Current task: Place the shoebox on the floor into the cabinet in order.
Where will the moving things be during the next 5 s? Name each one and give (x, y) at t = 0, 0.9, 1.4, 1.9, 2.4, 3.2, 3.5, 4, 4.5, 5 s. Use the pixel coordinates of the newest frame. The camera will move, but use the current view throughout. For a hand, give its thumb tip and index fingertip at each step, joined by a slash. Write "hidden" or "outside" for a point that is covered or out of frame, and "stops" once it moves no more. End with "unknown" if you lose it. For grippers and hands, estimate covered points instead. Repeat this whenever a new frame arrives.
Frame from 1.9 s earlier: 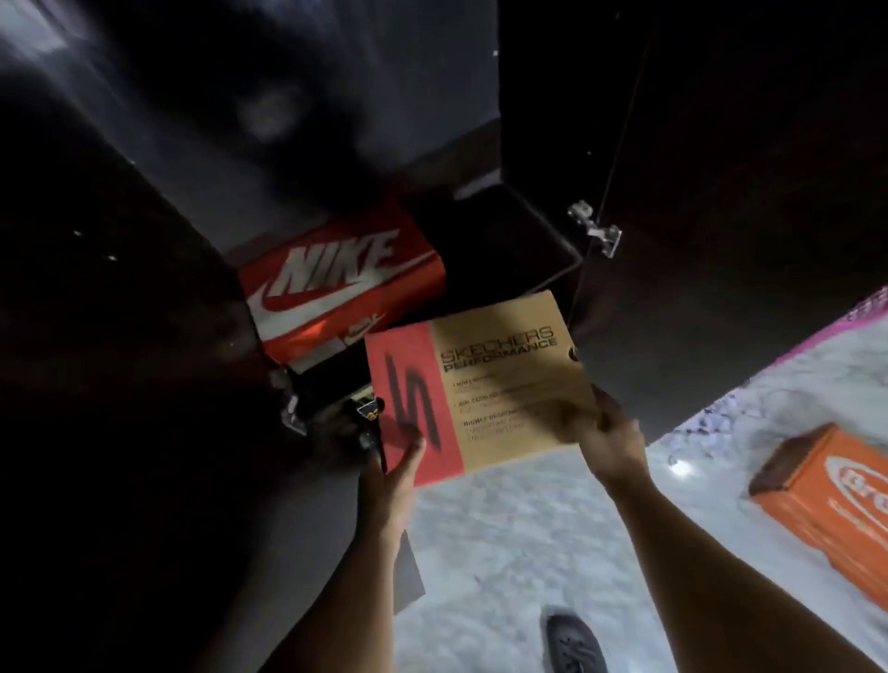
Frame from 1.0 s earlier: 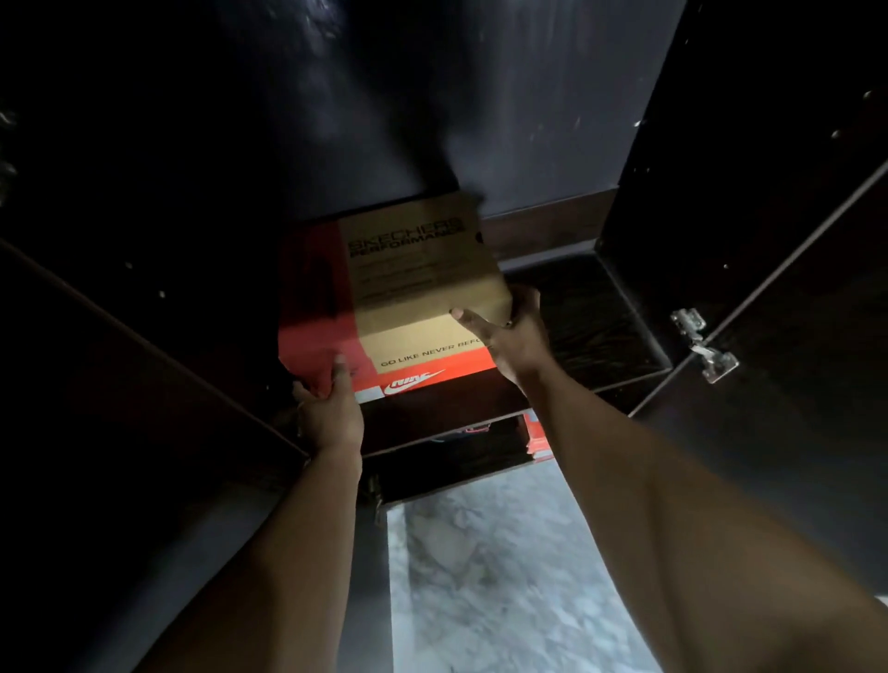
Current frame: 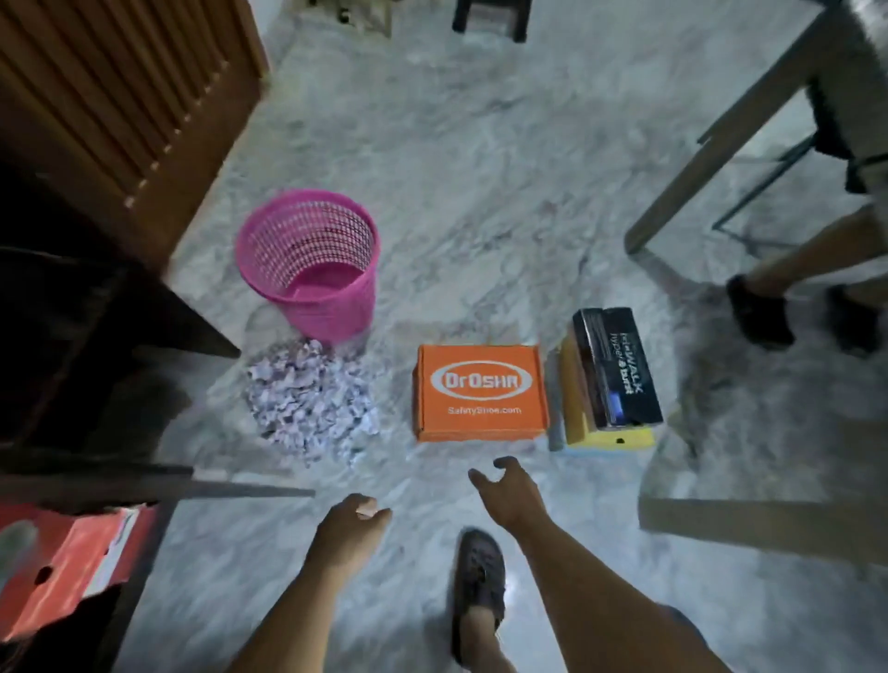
orange Dr.OSHA shoebox: (480, 391) (473, 402) (470, 449) outside outside outside outside outside stops
left hand: (393, 511)/(380, 511) (446, 410)/(432, 409) (429, 490)/(411, 484) outside unknown
right hand: (471, 468)/(495, 463) (520, 410)/(537, 406) (541, 463)/(563, 447) outside unknown

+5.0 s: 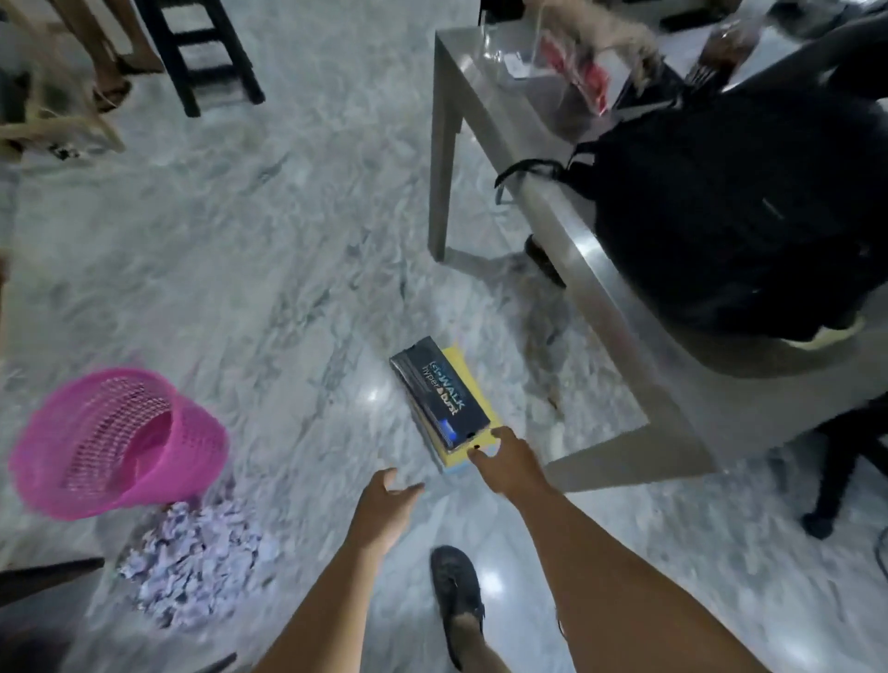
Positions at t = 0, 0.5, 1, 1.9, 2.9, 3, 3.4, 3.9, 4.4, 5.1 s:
black Skechers GoWalk shoebox: (440, 393) (434, 390) (377, 524) outside outside stops
yellow Lace Lynelle shoebox: (469, 395) (469, 395) (469, 395) (469, 395) (469, 395) (469, 395) (469, 395) (469, 395) (446, 415) outside
left hand: (423, 482)/(398, 471) (430, 402)/(419, 398) (387, 561)/(354, 537) outside outside outside outside (404, 478)/(398, 469) (443, 449)/(432, 435) outside
right hand: (469, 453)/(491, 435) (452, 407)/(462, 395) (409, 550)/(409, 515) outside outside outside outside/(285, 635) (464, 444)/(480, 433) (458, 426)/(476, 418) outside

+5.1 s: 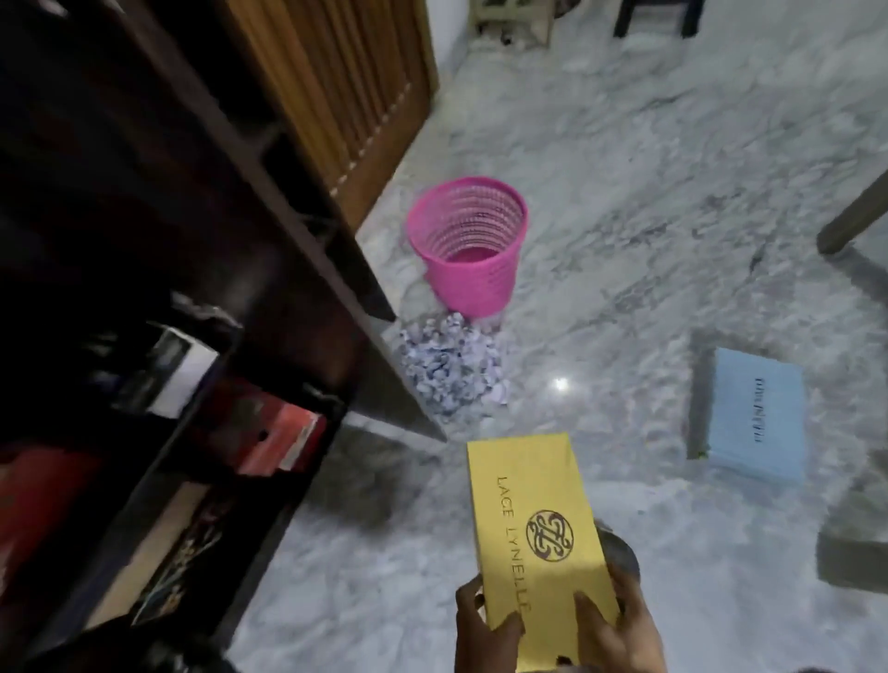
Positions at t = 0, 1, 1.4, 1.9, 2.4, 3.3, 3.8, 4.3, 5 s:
yellow Lace Lynelle shoebox: (538, 541) (79, 381) (62, 353) (31, 335) (133, 377) stops
light blue Veranevada shoebox: (755, 413) (755, 413) (755, 413) (755, 413) (755, 413) (742, 405) (721, 409) (623, 517) outside
left hand: (526, 619)/(494, 582) outside (48, 436)/outside (61, 409)/outside (433, 512)/(416, 489) (720, 431)/(705, 410) (694, 442)/(677, 426) outside/(554, 612) outside
right hand: (571, 601)/(595, 564) (90, 394)/(86, 340) (96, 345)/(85, 311) (23, 317)/(35, 292) (484, 395)/(496, 403) (753, 440)/(782, 444) (748, 460)/(772, 446) (707, 653)/(726, 560) outside

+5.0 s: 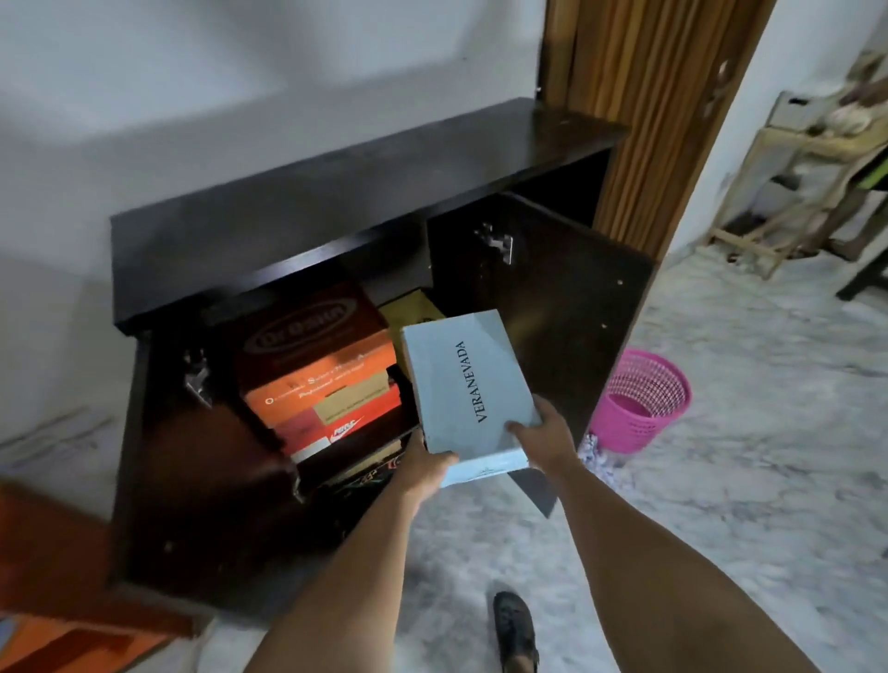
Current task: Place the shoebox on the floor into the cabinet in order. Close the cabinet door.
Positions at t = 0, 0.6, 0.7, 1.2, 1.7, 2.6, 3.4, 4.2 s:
light blue Veranevada shoebox: (472, 394) (444, 304) (439, 305) (430, 290) (409, 307) stops
dark left cabinet door: (208, 493) (208, 493) (208, 493) (208, 493) (208, 493) (331, 448) (331, 410) (333, 415)
dark right cabinet door: (569, 326) (569, 326) (569, 326) (569, 326) (569, 326) (569, 326) (569, 326) (557, 358)
left hand: (463, 458)/(449, 433) (446, 345)/(419, 328) (435, 344)/(411, 331) (444, 346)/(429, 332) (318, 286)/(324, 269) (218, 310)/(216, 259) (230, 307)/(219, 254) (348, 274)/(357, 203)
right hand: (506, 429)/(518, 402) (476, 326)/(482, 308) (472, 332)/(474, 313) (473, 332)/(475, 319) (386, 373)/(398, 362) (320, 384)/(352, 382) (334, 321)/(337, 295) (586, 269)/(624, 245)

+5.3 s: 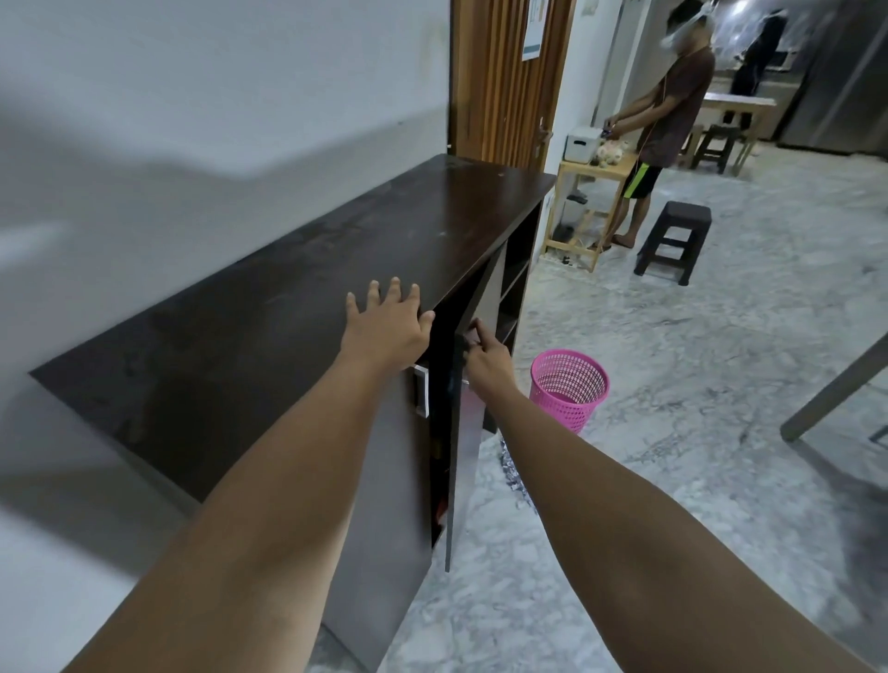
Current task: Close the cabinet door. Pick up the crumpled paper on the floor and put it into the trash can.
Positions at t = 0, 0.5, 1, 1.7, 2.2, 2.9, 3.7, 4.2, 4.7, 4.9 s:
first bunch of crumpled paper: hidden hidden hidden hidden (550, 461) (554, 472) (576, 433) (582, 378) (572, 413) (572, 413)
left hand: (428, 311)/(412, 284) (428, 310)/(413, 283) (541, 339)/(531, 310) (580, 440)/(570, 436) (542, 472)/(543, 442) (544, 473)/(549, 464) (563, 429)/(564, 428) (575, 371)/(571, 367) (567, 379)/(572, 375) (563, 414)/(566, 416)
right hand: (473, 348)/(475, 324) (445, 350)/(453, 320) (558, 377)/(570, 369) (614, 440)/(618, 441) (553, 469)/(561, 453) (563, 487)/(563, 471) (578, 434)/(583, 433) (584, 377)/(588, 368) (591, 384)/(600, 372) (618, 411)/(619, 407)

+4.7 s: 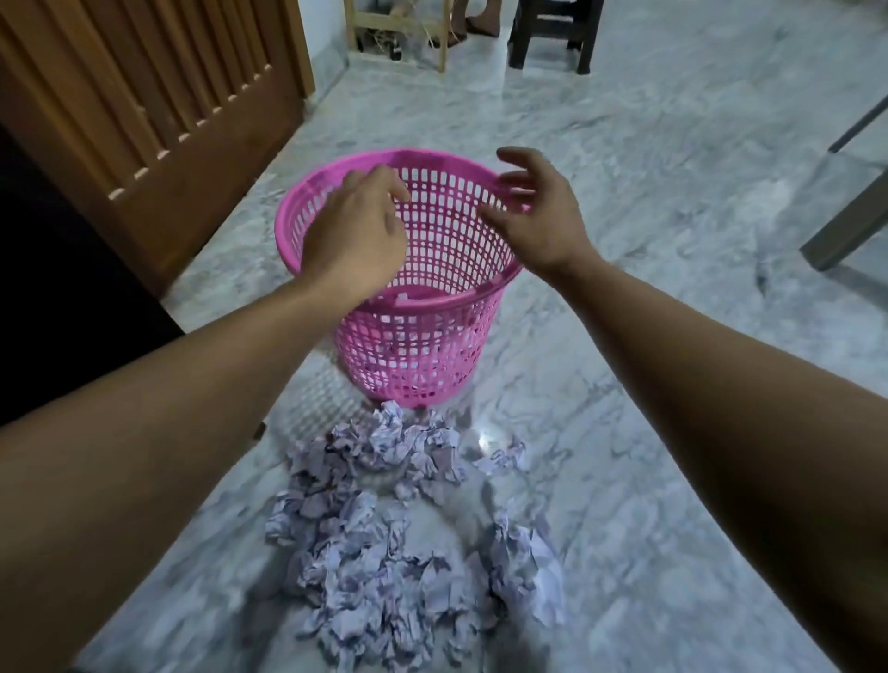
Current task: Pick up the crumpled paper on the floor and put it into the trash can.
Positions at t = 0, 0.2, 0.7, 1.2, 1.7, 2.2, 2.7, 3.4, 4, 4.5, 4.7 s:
second bunch of crumpled paper: (407, 444) (407, 444) (407, 444) (416, 470) (443, 470) (452, 279) (433, 208) (413, 341) stops
third bunch of crumpled paper: (395, 583) (395, 583) (395, 583) (395, 583) (395, 583) (395, 583) (395, 583) (395, 583) (412, 605) (446, 553) (456, 517)
left hand: (387, 212)/(404, 194) (398, 352)/(412, 358) (403, 474)/(391, 396) (409, 488)/(419, 450) (416, 486)/(415, 464) (410, 298)/(415, 281) (407, 154)/(395, 149) (334, 524)/(338, 429) (387, 655)/(413, 546) (407, 547)/(416, 536) (414, 515)/(420, 507)
right hand: (479, 211)/(499, 162) (579, 286)/(577, 273) (421, 503)/(454, 411) (423, 504)/(426, 467) (464, 474)/(472, 456) (494, 279)/(516, 279) (431, 169)/(441, 159) (503, 492)/(523, 446) (437, 612)/(426, 533) (469, 541)/(482, 525) (481, 498)/(494, 491)

